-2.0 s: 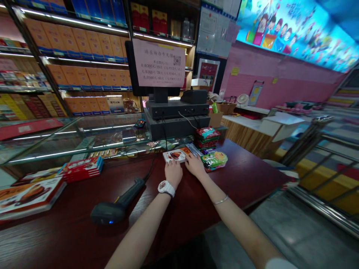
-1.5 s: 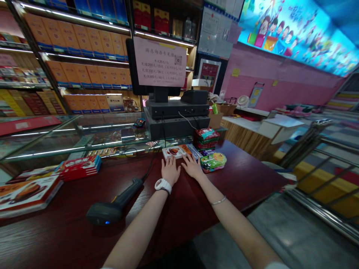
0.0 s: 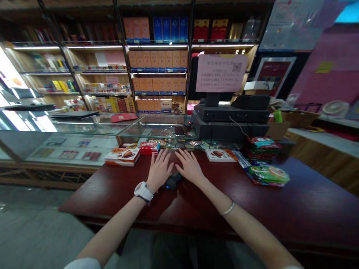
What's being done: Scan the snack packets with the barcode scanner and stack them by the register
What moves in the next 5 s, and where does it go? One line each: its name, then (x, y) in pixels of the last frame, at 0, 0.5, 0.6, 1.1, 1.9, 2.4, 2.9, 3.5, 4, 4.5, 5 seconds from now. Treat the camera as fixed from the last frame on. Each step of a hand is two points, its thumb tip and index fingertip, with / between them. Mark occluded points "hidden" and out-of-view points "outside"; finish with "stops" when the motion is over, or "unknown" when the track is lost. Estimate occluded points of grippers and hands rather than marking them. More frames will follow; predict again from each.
white and orange Dove chocolate box: (123, 154) (123, 154) (123, 154) (124, 154) (130, 156) (127, 145) (154, 136) (196, 141) (209, 143) (208, 143) (205, 148)
left hand: (172, 163)/(172, 154) (128, 158)/(129, 153) (123, 158)/(123, 153) (113, 158)/(110, 154) (119, 161)/(117, 158) (114, 154)/(113, 150) (143, 148)/(139, 141) (186, 150)/(184, 144) (200, 156)/(198, 146) (193, 152)/(195, 146) (192, 152)/(194, 148)
right hand: (177, 165)/(175, 153) (136, 170)/(135, 156) (133, 171)/(133, 156) (126, 171)/(131, 155) (136, 171)/(140, 158) (136, 161)/(137, 147) (165, 151)/(165, 140) (207, 151)/(208, 147) (219, 153)/(221, 150) stops

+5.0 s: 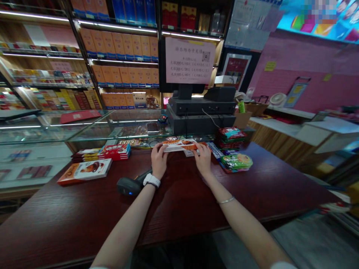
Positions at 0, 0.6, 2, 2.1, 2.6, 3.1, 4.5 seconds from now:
left hand: (166, 151)/(168, 146) (174, 156)/(178, 152) (167, 152)/(172, 149) (167, 152)/(172, 148) (175, 154)/(171, 146) (167, 151)/(168, 147) (166, 153)/(170, 147)
right hand: (194, 149)/(193, 143) (184, 156)/(179, 150) (190, 154)/(192, 143) (190, 154)/(191, 144) (190, 152)/(192, 142) (190, 153)/(188, 146) (199, 151)/(195, 147)

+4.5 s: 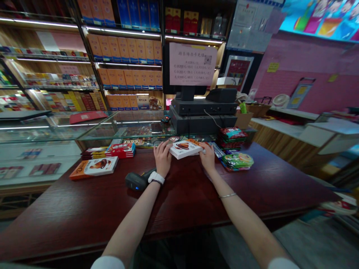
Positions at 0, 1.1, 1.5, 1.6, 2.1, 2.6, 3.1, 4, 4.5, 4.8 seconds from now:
white and orange Dove chocolate box: (186, 148) (182, 149) (180, 145) (179, 143) (163, 139) (142, 145) (148, 147) (153, 150) stops
black handheld barcode scanner: (140, 180) (140, 180) (140, 180) (140, 180) (140, 180) (134, 183) (155, 177) (170, 159) (194, 144) (205, 142)
left hand: (170, 151)/(173, 145) (176, 154)/(179, 150) (173, 150)/(174, 147) (170, 148)/(172, 144) (153, 143)/(155, 139) (133, 150)/(134, 146) (138, 152)/(140, 148) (145, 156)/(147, 154) stops
right hand: (201, 149)/(198, 146) (191, 152)/(187, 147) (191, 152)/(188, 143) (190, 153)/(187, 143) (168, 169)/(161, 160) (150, 182)/(142, 174) (169, 176)/(160, 169) (173, 167)/(174, 165) (200, 140)/(192, 142) (210, 143)/(198, 140)

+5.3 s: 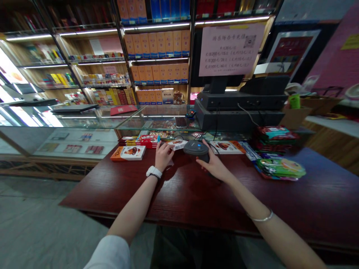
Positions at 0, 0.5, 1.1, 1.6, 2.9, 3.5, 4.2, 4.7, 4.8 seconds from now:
white and orange Dove chocolate box: (178, 145) (177, 145) (178, 145) (178, 144) (194, 144) (199, 146) (215, 143) (238, 143) (238, 141)
black handheld barcode scanner: (198, 150) (193, 155) (193, 155) (189, 164) (197, 168) stops
left hand: (172, 149)/(174, 148) (172, 149)/(174, 149) (172, 150)/(174, 148) (171, 148)/(172, 145) (182, 151)/(185, 149) (189, 156)/(195, 149) (206, 152)/(214, 149) (239, 156)/(242, 147) (242, 160)/(245, 150)
right hand: (198, 160)/(202, 141) (194, 164)/(198, 144) (193, 163)/(197, 143) (193, 171)/(187, 153) (208, 152)/(204, 142) (205, 152)/(200, 147) (225, 153)/(221, 145) (254, 151)/(247, 145) (253, 150)/(247, 144)

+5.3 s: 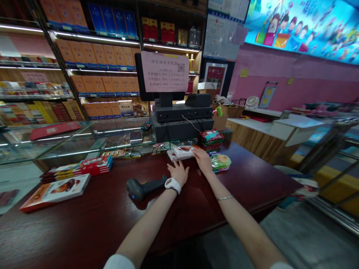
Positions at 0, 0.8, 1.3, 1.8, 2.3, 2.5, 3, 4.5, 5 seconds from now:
left hand: (187, 168)/(179, 160) (178, 167)/(176, 155) (177, 165)/(173, 155) (177, 167)/(175, 156) (175, 166)/(173, 154) (177, 166)/(176, 155) (178, 167)/(178, 156) (130, 177)/(130, 162) (75, 195)/(76, 181)
right hand: (195, 155)/(191, 151) (189, 159)/(186, 153) (190, 157)/(190, 152) (194, 157)/(192, 152) (192, 161)/(188, 153) (192, 161)/(188, 152) (190, 160)/(188, 151) (142, 168)/(139, 154) (91, 192)/(87, 175)

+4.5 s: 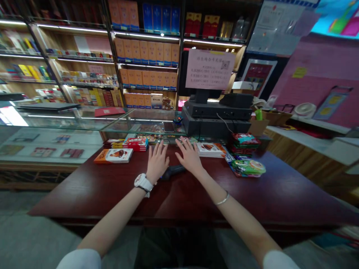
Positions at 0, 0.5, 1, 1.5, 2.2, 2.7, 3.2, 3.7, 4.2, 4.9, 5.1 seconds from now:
white and orange Dove chocolate box: (114, 155) (114, 155) (114, 155) (115, 157) (119, 154) (122, 161) (120, 160) (122, 153) (139, 141) (180, 139) (180, 140)
left hand: (167, 157)/(168, 146) (128, 160)/(129, 150) (109, 161)/(106, 154) (106, 161)/(100, 158) (118, 155)/(113, 151) (117, 161)/(113, 156) (120, 167)/(107, 160) (117, 162)/(107, 155) (134, 149)/(124, 143) (172, 146)/(168, 139) (168, 146)/(168, 141)
right hand: (177, 153)/(176, 140) (140, 161)/(138, 147) (121, 167)/(124, 153) (119, 168)/(125, 157) (126, 161)/(121, 153) (129, 166)/(130, 156) (125, 174)/(129, 162) (129, 170)/(130, 155) (148, 157)/(147, 142) (194, 148)/(191, 142) (195, 149)/(192, 143)

